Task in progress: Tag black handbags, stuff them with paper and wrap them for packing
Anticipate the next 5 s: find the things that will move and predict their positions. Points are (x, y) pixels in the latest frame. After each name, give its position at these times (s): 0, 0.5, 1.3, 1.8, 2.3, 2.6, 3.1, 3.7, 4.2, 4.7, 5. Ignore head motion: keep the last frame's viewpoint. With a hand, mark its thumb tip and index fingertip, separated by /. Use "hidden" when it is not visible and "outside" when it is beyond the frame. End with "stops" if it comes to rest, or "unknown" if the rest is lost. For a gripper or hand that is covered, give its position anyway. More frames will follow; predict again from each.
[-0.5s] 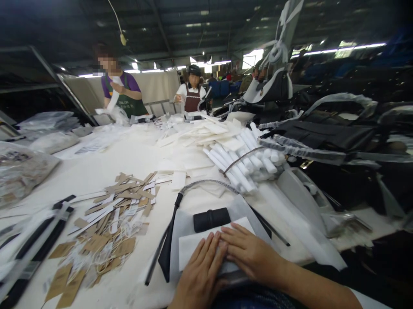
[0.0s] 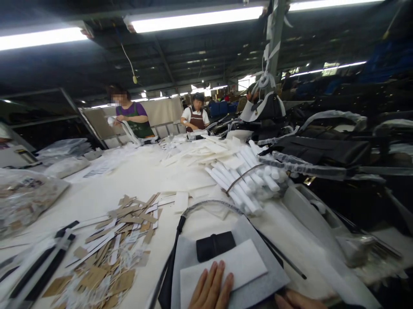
black handbag with tissue-covered flap: (223, 268) (214, 263) (200, 243) (202, 247) (203, 253) stops
flat white foam pad: (223, 271) (209, 262) (189, 242) (192, 243) (198, 244) (206, 245) (205, 244) (204, 250) stops
white foam roll: hidden hidden (250, 204) (283, 264) (290, 306) (244, 290) (224, 274) hidden hidden hidden hidden
left hand: (221, 297)/(231, 277) (222, 303)/(218, 266) (189, 272)/(194, 245) (192, 267)/(195, 242) (193, 273)/(205, 244) (206, 276)/(213, 247) (207, 273)/(214, 244) (205, 273)/(217, 252) (216, 266)/(226, 247) stops

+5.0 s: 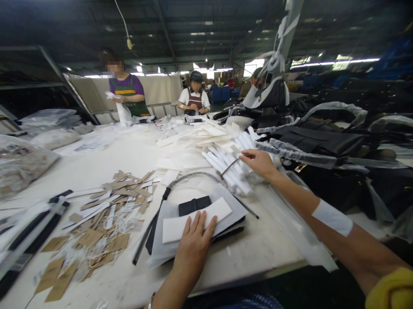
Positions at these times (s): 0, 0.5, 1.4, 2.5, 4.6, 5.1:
black handbag with tissue-covered flap: (197, 223) (197, 223) (197, 223) (195, 223) (189, 219) (189, 220)
flat white foam pad: (197, 221) (197, 221) (195, 222) (194, 219) (179, 218) (179, 219)
translucent white wrapping strip: hidden hidden hidden hidden (287, 226) (276, 255)
left hand: (207, 233)/(215, 218) (207, 231)/(215, 217) (203, 231)/(214, 218) (204, 231)/(213, 218) (186, 234)/(196, 213) (188, 233)/(196, 212)
right hand: (240, 157)/(241, 155) (253, 158)/(253, 160) (337, 200)/(346, 207) (243, 232)/(237, 225) (291, 208)/(285, 212) (277, 243)/(268, 244)

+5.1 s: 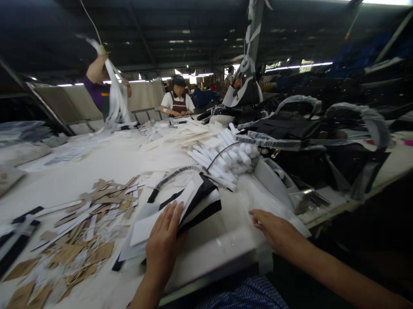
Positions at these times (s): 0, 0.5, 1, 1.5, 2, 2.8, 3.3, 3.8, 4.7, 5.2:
black handbag with tissue-covered flap: (176, 215) (175, 215) (177, 214) (183, 218) (188, 227) stops
flat white foam pad: (165, 215) (165, 215) (167, 213) (177, 215) (186, 232) (188, 229) (186, 228) stops
white foam roll: (199, 209) (199, 209) (201, 210) (208, 218) hidden hidden hidden hidden hidden hidden
translucent white wrapping strip: (259, 233) (241, 247) (227, 247) (230, 263) (209, 222) (190, 185) (196, 195) (194, 190) (209, 213) (212, 216)
left hand: (175, 228)/(181, 205) (175, 227)/(180, 204) (177, 227)/(184, 205) (185, 228)/(194, 210) (201, 241)/(207, 225) (202, 233)/(205, 222) (201, 236)/(203, 221) (201, 242)/(205, 225) (202, 240)/(204, 223) (216, 245)/(210, 218)
right hand: (259, 223)/(252, 225) (234, 228)/(231, 208) (206, 237)/(196, 223) (215, 242)/(213, 236) (214, 210)/(207, 211) (183, 182)/(183, 177) (191, 194)/(197, 191) (189, 192)/(192, 188) (219, 214)/(212, 214) (225, 221)/(214, 220)

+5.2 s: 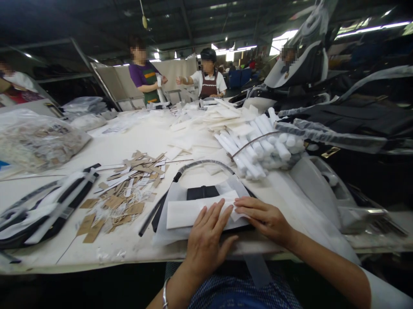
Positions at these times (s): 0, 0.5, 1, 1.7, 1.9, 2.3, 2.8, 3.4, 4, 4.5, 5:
translucent white wrapping strip: (232, 206) (233, 206) (233, 209) (253, 265) (254, 266) (254, 269) (257, 273) (255, 286) (262, 290) (240, 217) (239, 214)
left hand: (232, 235)/(230, 207) (231, 234)/(237, 214) (229, 235)/(237, 218) (230, 234)/(238, 219) (231, 233)/(238, 219) (228, 231)/(239, 222) (231, 233)/(242, 222) (232, 233)/(244, 224) (232, 232)/(244, 224) (233, 233)/(239, 229) (230, 231)/(237, 228)
right hand: (246, 215)/(235, 211) (227, 197)/(220, 192) (225, 199)/(221, 200) (263, 248)/(255, 237) (250, 233)/(243, 223) (257, 241)/(244, 238) (263, 268)/(246, 260) outside/(249, 299) (285, 306)/(252, 294) (245, 204)/(232, 204) (232, 203)/(233, 196)

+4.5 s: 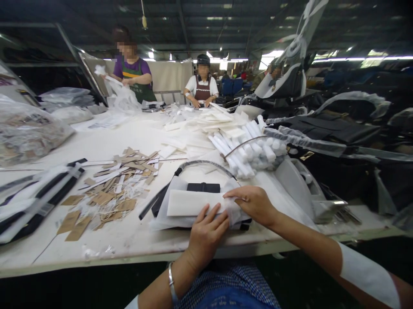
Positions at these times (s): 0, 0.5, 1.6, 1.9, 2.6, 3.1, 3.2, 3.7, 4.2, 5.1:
piece of clear tape: hidden hidden hidden hidden (356, 188) (351, 238) (345, 237) (310, 228) (228, 199) (228, 202)
left hand: (225, 225)/(231, 221) (224, 222)/(230, 219) (217, 222)/(231, 207) unknown
right hand: (237, 198)/(225, 198) (225, 199)/(225, 193) (316, 178)/(316, 179) (311, 179)/(310, 184) (349, 171)/(342, 179) (357, 223)/(347, 225) (347, 223)/(338, 225) (314, 229)/(307, 229) (229, 200)/(233, 196) (225, 202)/(228, 193)

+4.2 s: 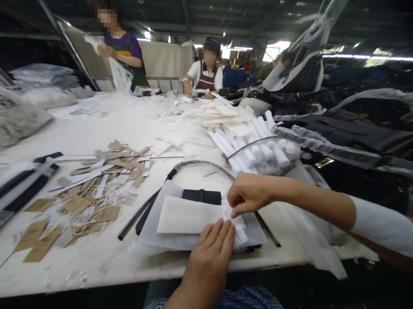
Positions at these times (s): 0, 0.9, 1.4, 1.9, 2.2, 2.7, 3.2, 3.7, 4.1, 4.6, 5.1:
black handbag with tissue-covered flap: (199, 218) (199, 218) (199, 218) (199, 218) (199, 218) (199, 218) (199, 217) (201, 212) (204, 213) (205, 214) (192, 201)
flat white foam pad: (197, 217) (199, 216) (199, 217) (198, 218) (199, 217) (200, 216) (199, 216) (200, 213) (203, 211) (204, 212) (187, 196)
translucent white wrapping strip: (236, 221) (235, 220) (233, 218) (234, 218) (234, 219) (234, 218) (232, 222) (232, 218) (233, 215) (234, 216) (220, 186)
piece of clear tape: (232, 215) (231, 215) (231, 212) (232, 213) (232, 214) (233, 213) (232, 213) (232, 214) (231, 214) (233, 215) (219, 187)
left hand: (223, 246)/(235, 227) (234, 246)/(236, 232) (234, 247)/(235, 233) (231, 246)/(235, 233) (233, 249)/(235, 232) (226, 247)/(235, 230) (226, 249)/(235, 236) (168, 235)/(184, 219) (164, 234)/(183, 218) (167, 235)/(185, 221) (167, 235)/(167, 211)
right hand: (234, 217)/(237, 211) (227, 215)/(230, 203) (224, 200)/(226, 188) (222, 202)/(219, 193) (223, 208)/(215, 196) (219, 197)/(216, 197) (233, 236)/(222, 217) (237, 235)/(224, 219) (230, 267)/(223, 258) (205, 297)/(195, 266) (189, 308)/(178, 283)

